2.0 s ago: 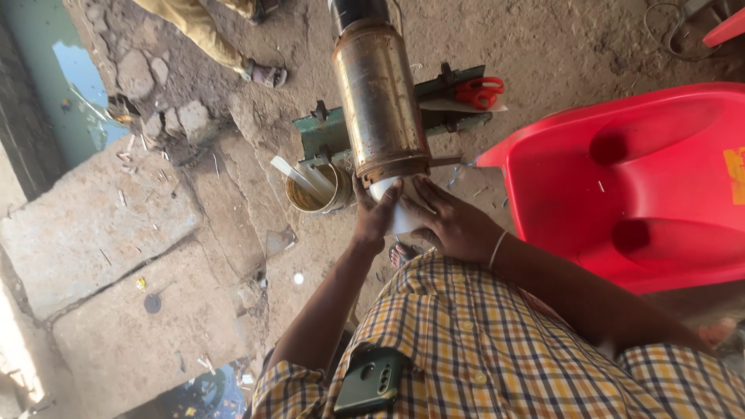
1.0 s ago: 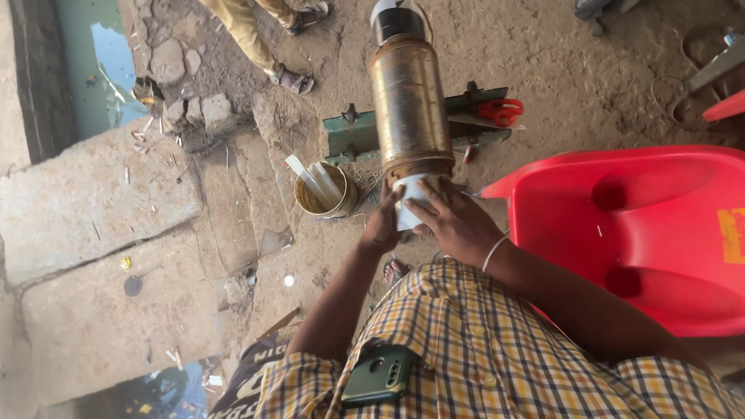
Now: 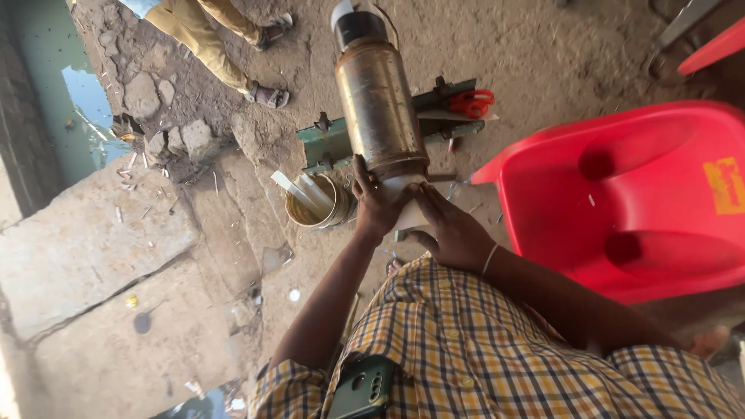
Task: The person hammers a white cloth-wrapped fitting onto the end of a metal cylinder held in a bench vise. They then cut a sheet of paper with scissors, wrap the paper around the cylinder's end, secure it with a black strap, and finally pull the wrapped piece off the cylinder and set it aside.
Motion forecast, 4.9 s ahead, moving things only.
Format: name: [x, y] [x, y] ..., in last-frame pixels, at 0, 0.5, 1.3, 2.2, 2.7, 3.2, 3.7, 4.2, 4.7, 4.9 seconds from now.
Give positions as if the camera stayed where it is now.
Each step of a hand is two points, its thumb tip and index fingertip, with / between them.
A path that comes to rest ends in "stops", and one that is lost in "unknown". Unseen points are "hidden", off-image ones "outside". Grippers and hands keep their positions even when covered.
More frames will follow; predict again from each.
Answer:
white paper sheet: [405, 203] [402, 203] [387, 197] [403, 190] [401, 195] [399, 186] [402, 188] [412, 164] stops
left hand: [416, 191]/[354, 159] [402, 190]/[340, 160] [387, 192]/[401, 173] [426, 191]/[357, 153] [401, 186]/[341, 152] [415, 193]/[353, 149] [417, 189]/[351, 147] [289, 217]/[276, 212] [313, 150]/[312, 145] [325, 123]/[318, 111]
right hand: [411, 236]/[417, 184] [407, 246]/[413, 193] [396, 224]/[388, 188] [422, 233]/[419, 184] [415, 232]/[411, 183] [425, 181]/[412, 176] [415, 190]/[409, 180] [582, 98]/[538, 108] [592, 147]/[555, 154] [574, 198]/[544, 203]

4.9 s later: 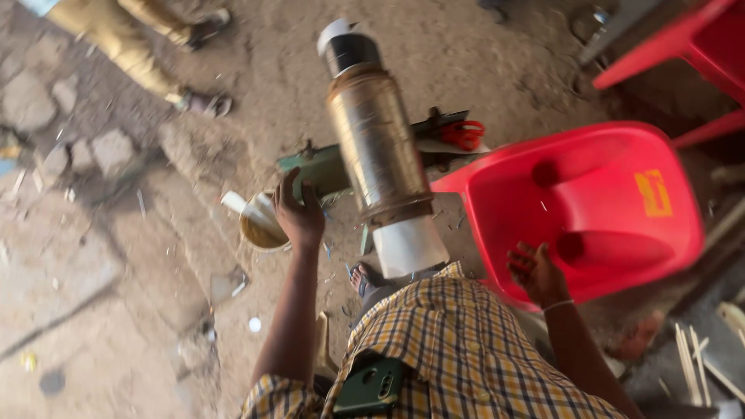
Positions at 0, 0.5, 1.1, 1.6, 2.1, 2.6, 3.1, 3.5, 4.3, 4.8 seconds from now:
white paper sheet: [410, 246] [410, 246] [410, 246] [410, 246] [410, 246] [410, 246] [410, 246] [410, 246] [410, 246] [421, 214]
black tape roll: hidden hidden [422, 130] [419, 108] [477, 104] [455, 197] [452, 178] [454, 193] [450, 194] [447, 189]
left hand: [305, 181]/[296, 168] [407, 223]/[369, 183] [400, 226]/[361, 196] [400, 219]/[360, 191] [387, 200]/[372, 174] [447, 216]/[451, 184] [434, 185]/[430, 178] [406, 198]/[412, 184] [379, 215]/[381, 220] [383, 212]/[379, 205]
right hand: [545, 238]/[516, 240] [483, 118]/[458, 131] [412, 111]/[399, 126] [421, 93]/[406, 97] [500, 92]/[473, 107] [470, 184]/[436, 188] [476, 185]/[467, 168] [450, 194]/[445, 182] [456, 195]/[457, 182] [444, 196]/[450, 183]

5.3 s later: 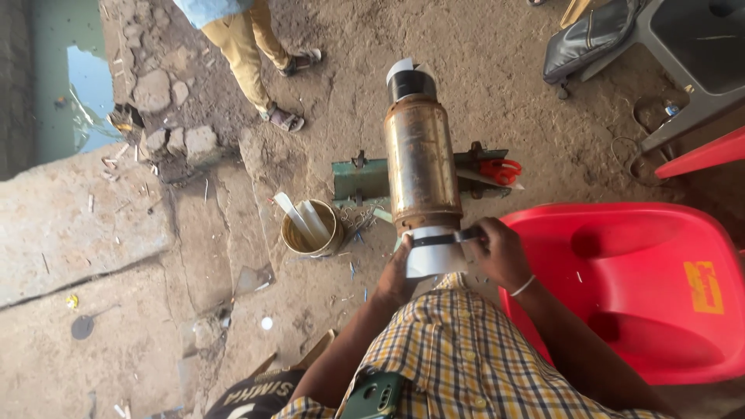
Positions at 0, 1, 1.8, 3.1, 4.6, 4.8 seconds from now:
white paper sheet: [434, 251] [437, 253] [424, 251] [424, 240] [443, 233] [443, 233]
black tape roll: [469, 234] [476, 247] [436, 233] hidden [436, 238] [440, 232]
left hand: [402, 238]/[428, 237] [411, 242]/[414, 244] [421, 222]/[425, 209] [397, 264]/[390, 221] [437, 248]/[439, 232] [442, 246]/[438, 216]
right hand: [469, 238]/[474, 232] [465, 248]/[463, 235] [430, 245]/[432, 222] [412, 217]/[401, 215] [456, 259]/[450, 216] [449, 246]/[443, 218]

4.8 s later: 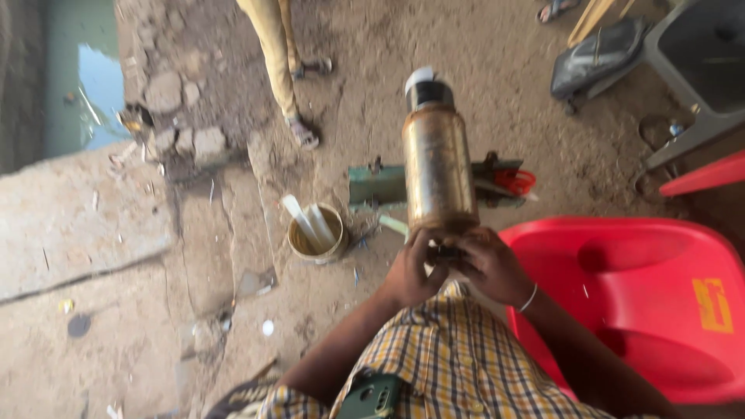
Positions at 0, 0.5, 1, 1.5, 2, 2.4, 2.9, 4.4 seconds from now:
black tape roll: [443, 251] [442, 248] [507, 240] [472, 245] [439, 249] [415, 252] [442, 230] hidden
left hand: [445, 265]/[442, 235] [421, 275]/[420, 243] [419, 272]/[415, 244] [415, 296]/[409, 257] [423, 259]/[416, 259] [415, 250]/[419, 244] [439, 236]/[439, 225] [431, 290]/[414, 241]
right hand: [453, 265]/[447, 237] [438, 255]/[442, 238] [500, 240]/[507, 232] [412, 262]/[408, 266] [486, 242]/[494, 230] [457, 276]/[448, 251] [465, 267]/[462, 221] [407, 265]/[401, 258]

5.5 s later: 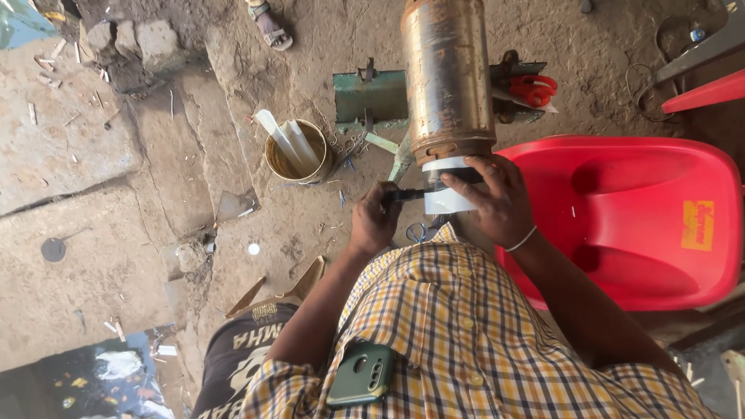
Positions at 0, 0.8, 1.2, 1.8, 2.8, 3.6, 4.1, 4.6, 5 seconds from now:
black tape roll: [390, 197] [444, 177] [527, 166] hidden [386, 147] [503, 181] [489, 180] [482, 197] [482, 195]
left hand: [401, 200]/[398, 191] [430, 204]/[420, 171] [416, 199]/[405, 172] [397, 194]/[403, 170] [404, 153]/[376, 127] [423, 201]/[435, 168] [406, 203]/[433, 168] [448, 213]/[469, 178] [457, 211]/[469, 181]
right hand: [460, 196]/[445, 175] [447, 186]/[458, 169] [524, 164]/[534, 153] [402, 198]/[404, 183] [469, 206]/[450, 184] [499, 194]/[508, 180] [494, 189]/[486, 185] [476, 196]/[475, 203] [467, 194]/[476, 198]

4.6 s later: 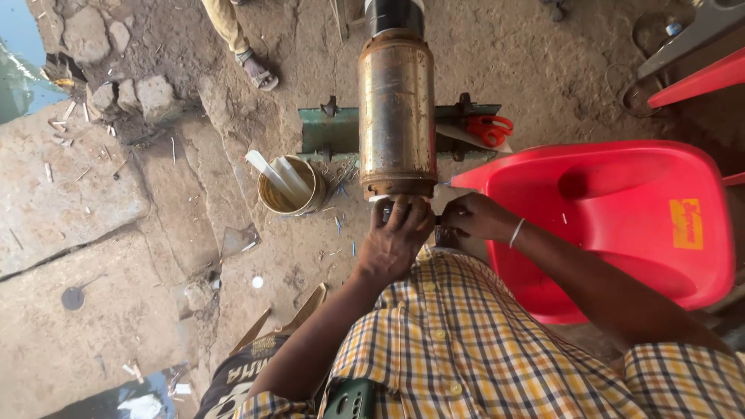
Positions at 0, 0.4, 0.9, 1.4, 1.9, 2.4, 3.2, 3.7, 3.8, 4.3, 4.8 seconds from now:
rusty steel cylinder: [397, 114] [397, 114] [397, 114] [397, 114] [396, 110] [396, 117] [357, 116] [362, 107] [363, 106] [400, 102] [406, 96]
white paper sheet: [399, 216] [399, 216] [399, 216] [400, 206] [351, 203] [308, 166] [300, 161] [296, 159] [295, 159] [321, 164] [320, 159]
black tape roll: [452, 221] [453, 219] [498, 233] [513, 199] [507, 140] hidden hidden hidden hidden hidden hidden
green metal swivel stand: [399, 130] [399, 130] [399, 130] [399, 130] [402, 132] [405, 131] [423, 153] stops
left hand: [415, 242]/[429, 207] [424, 240]/[431, 210] [421, 236]/[428, 211] [422, 238]/[435, 213] [322, 204]/[320, 187] [317, 189]/[307, 181] [305, 185]/[299, 193] unknown
right hand: [446, 220]/[447, 228] [438, 220]/[448, 222] [482, 224]/[490, 235] [505, 190]/[508, 179] [492, 128]/[498, 119] [467, 168]/[463, 167] [492, 266]/[491, 265] [492, 337]/[488, 333] [503, 330]/[500, 324] [522, 349]/[520, 327] [524, 307]/[522, 304]

